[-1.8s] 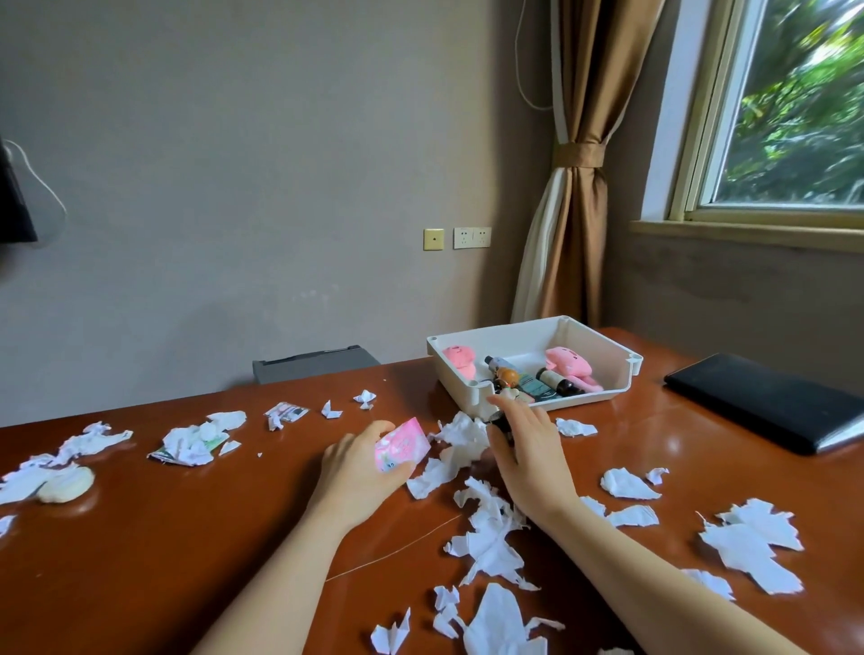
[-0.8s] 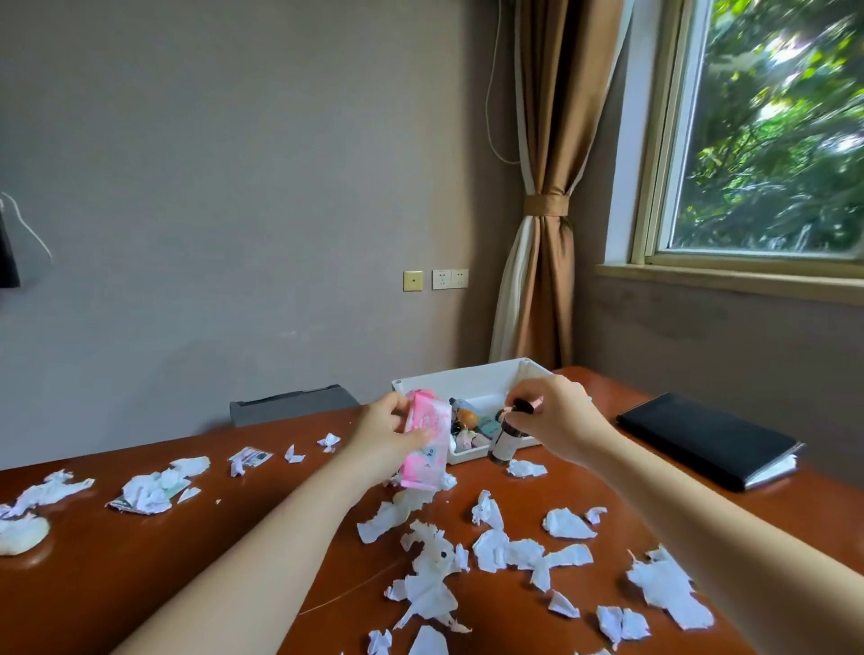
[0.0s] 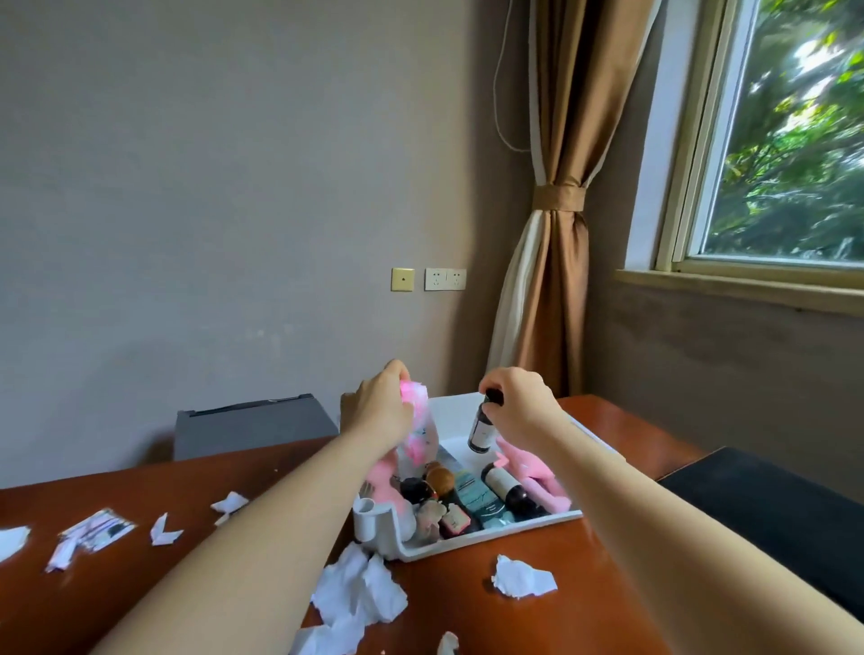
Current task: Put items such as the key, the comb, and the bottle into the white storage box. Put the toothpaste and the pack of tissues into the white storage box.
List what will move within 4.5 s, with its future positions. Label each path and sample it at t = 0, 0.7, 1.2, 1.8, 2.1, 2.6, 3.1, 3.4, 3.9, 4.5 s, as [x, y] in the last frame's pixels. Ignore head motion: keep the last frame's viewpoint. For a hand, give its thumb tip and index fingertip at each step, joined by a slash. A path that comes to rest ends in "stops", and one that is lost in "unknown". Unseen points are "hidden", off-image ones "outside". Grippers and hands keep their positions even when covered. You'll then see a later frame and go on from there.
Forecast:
pink tissue pack: [416, 421] [418, 440] [425, 462] stops
dark bottle with white label: [485, 423] [481, 441] stops
small clear printed packet: [99, 529] [99, 529] [99, 529] [99, 529] [99, 529] [99, 529] [82, 531] [78, 571] [61, 603] [52, 622]
left hand: [392, 398]/[404, 384] [385, 412]/[400, 402] [416, 419]/[409, 414] [167, 493]/[194, 475] outside outside outside outside outside outside
right hand: [494, 402]/[483, 393] [483, 420]/[469, 408] [466, 412]/[458, 399] [285, 510]/[291, 512] [101, 641]/[139, 607] outside/[51, 573] [37, 574]/[77, 508] [54, 574]/[82, 534] [22, 614]/[65, 579] [6, 633]/[21, 578]

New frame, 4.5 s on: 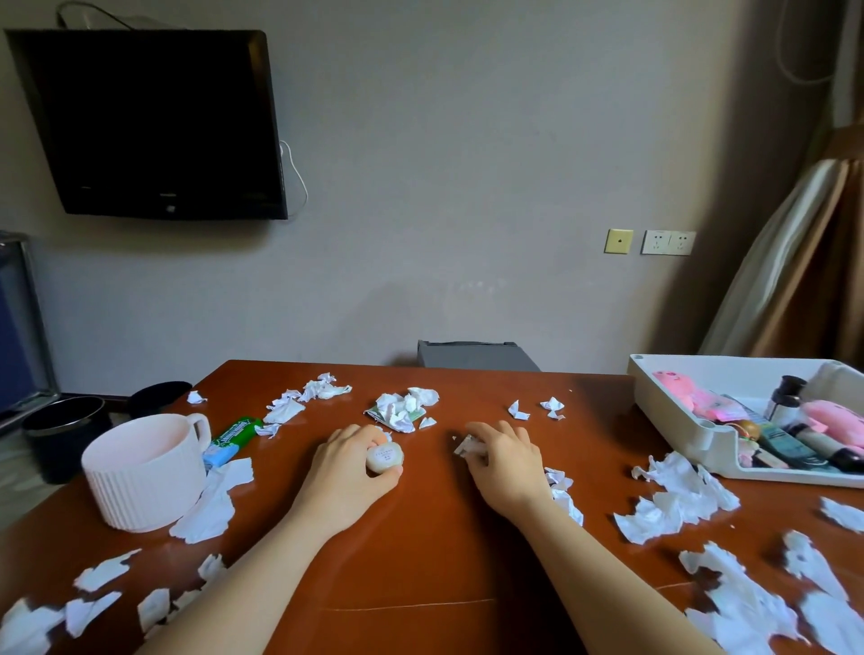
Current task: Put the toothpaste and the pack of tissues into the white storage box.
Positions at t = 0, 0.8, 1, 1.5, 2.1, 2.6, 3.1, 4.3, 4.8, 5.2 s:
small round white case: [385, 456] [470, 442] [538, 449] [748, 440] [763, 372] hidden hidden hidden hidden hidden
small clear printed packet: [470, 447] [594, 451] [649, 457] [855, 422] [863, 388] [795, 374] hidden hidden hidden hidden
left hand: [398, 457]/[386, 439] [490, 452]/[482, 427] [559, 457]/[549, 427] [761, 452]/[750, 436] [767, 376]/[747, 366] [739, 396]/[745, 396] [723, 383]/[726, 385] [698, 524]/[675, 504] [489, 643]/[482, 567] [341, 527]/[314, 472]
right hand: [472, 442]/[464, 416] [579, 453]/[568, 426] [654, 452]/[622, 416] outside/[848, 383] outside [817, 378]/[796, 360] [799, 385]/[785, 380] [843, 584]/[795, 558] outside/[608, 626] [471, 602]/[459, 560]

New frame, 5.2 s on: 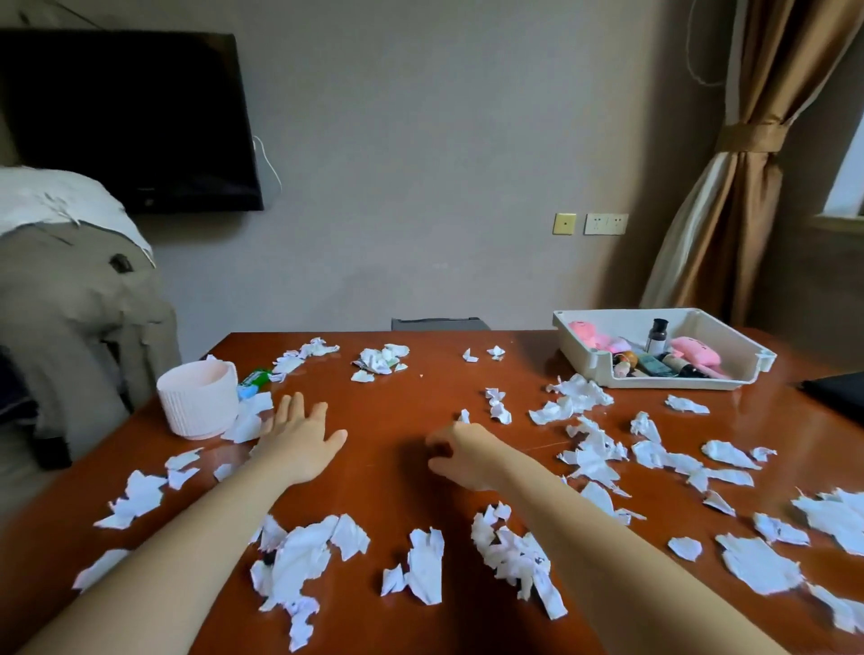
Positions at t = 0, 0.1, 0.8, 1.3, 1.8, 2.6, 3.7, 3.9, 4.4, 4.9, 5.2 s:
green and blue tube-shaped container: [252, 385] [252, 385] [252, 385] [292, 387] [332, 390] [352, 438] [331, 416] [352, 419] [397, 444] [414, 446] [463, 412]
flat green blister pack: [378, 363] [378, 363] [378, 363] [378, 363] [383, 391] [403, 420] [419, 398] [436, 390] [483, 430] [498, 438] [563, 395]
left hand: [344, 423]/[321, 394] [336, 410]/[311, 382] [333, 381]/[305, 365] [315, 372]/[297, 358] [331, 395]/[334, 370] [358, 441]/[355, 409] [342, 401]/[343, 384] [359, 403]/[357, 389] [402, 421]/[395, 408] [418, 424]/[414, 409] [465, 390]/[457, 377]
right hand: [431, 455]/[425, 440] [420, 449]/[418, 430] [385, 385]/[395, 366] [377, 372]/[383, 351] [399, 368]/[397, 359] [419, 399]/[425, 381] [424, 391]/[416, 368] [444, 379]/[439, 368] [498, 421]/[471, 391] [491, 407]/[496, 413] [578, 379]/[560, 363]

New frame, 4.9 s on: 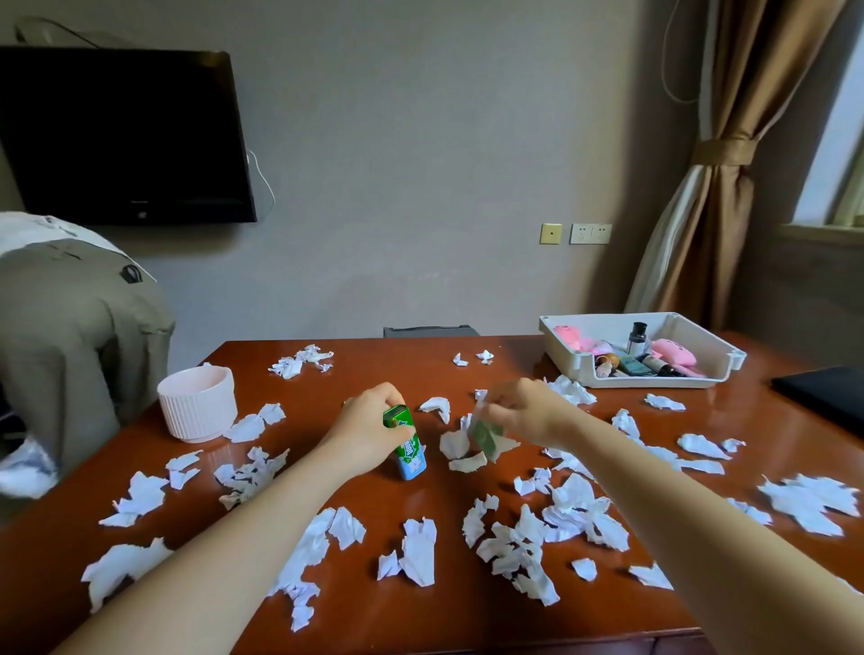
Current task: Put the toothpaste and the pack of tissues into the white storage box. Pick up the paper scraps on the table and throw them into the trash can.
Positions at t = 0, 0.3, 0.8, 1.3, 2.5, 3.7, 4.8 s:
green and blue tube-shaped container: [405, 442] [449, 408] [569, 367] [611, 332] [630, 361] stops
flat green blister pack: [485, 434] [545, 391] [641, 372] [670, 340] [651, 366] stops
bunch of white paper scraps: [583, 513] [583, 513] [583, 513] [583, 513] [583, 513] [583, 513] [565, 438]
bunch of white paper scraps: hidden hidden [720, 534] [720, 534] [720, 534] [720, 534] [611, 437]
left hand: [409, 421]/[405, 407] [452, 388]/[445, 376] [559, 347]/[555, 341] [608, 319]/[600, 309] [635, 337]/[627, 333] [608, 513]/[576, 457] [577, 441]/[568, 407]
right hand: [478, 404]/[483, 411] [558, 377]/[541, 362] [651, 363]/[641, 338] [689, 327]/[674, 320] [667, 342]/[658, 338] [679, 522]/[698, 480] [599, 449]/[599, 428]

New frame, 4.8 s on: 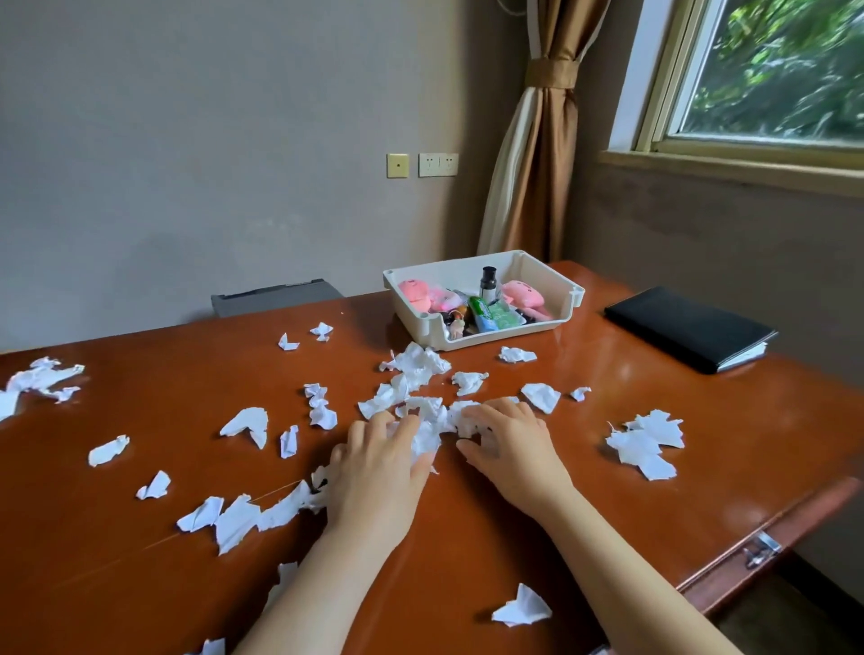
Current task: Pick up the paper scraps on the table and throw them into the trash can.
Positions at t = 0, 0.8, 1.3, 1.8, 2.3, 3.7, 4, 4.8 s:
bunch of white paper scraps: [419, 432] [402, 420] [386, 425] [404, 387] [723, 436] outside outside outside
bunch of white paper scraps: [468, 419] [471, 428] [492, 446] [546, 434] outside outside outside outside
left hand: [430, 437]/[418, 394] [385, 411]/[404, 393] [394, 399]/[389, 414] [412, 353]/[408, 366] [701, 335]/[664, 406] outside outside outside/[852, 653]
right hand: [458, 436]/[456, 407] [482, 409]/[479, 419] [485, 412]/[504, 433] [500, 351]/[514, 385] [761, 313]/[787, 400] outside outside [851, 651]/[829, 645]

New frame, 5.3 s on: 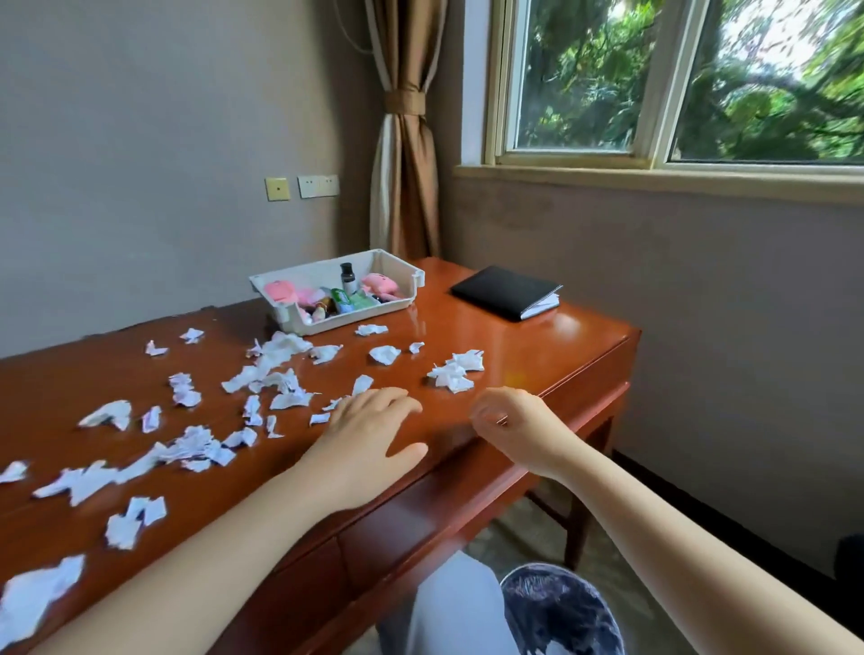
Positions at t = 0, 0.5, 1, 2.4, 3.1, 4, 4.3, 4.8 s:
bunch of white paper scraps: [270, 384] [270, 384] [270, 384] [278, 341] [304, 311] [585, 471] [577, 519] [553, 571]
bunch of white paper scraps: [456, 370] [456, 370] [384, 359] [357, 348] [396, 316] [614, 475] [601, 533] [585, 602]
left hand: [427, 435]/[426, 398] [361, 401]/[321, 359] [330, 369]/[292, 343] [297, 348]/[292, 345] [329, 307]/[316, 337] [587, 465]/[568, 483] [582, 523]/[567, 534] [556, 568]/[544, 585]
right hand: [477, 417]/[467, 415] [406, 400]/[428, 348] [358, 366]/[375, 334] [347, 342]/[347, 339] [377, 297]/[380, 302] [602, 452]/[606, 471] [597, 523]/[602, 542] [583, 594]/[588, 607]

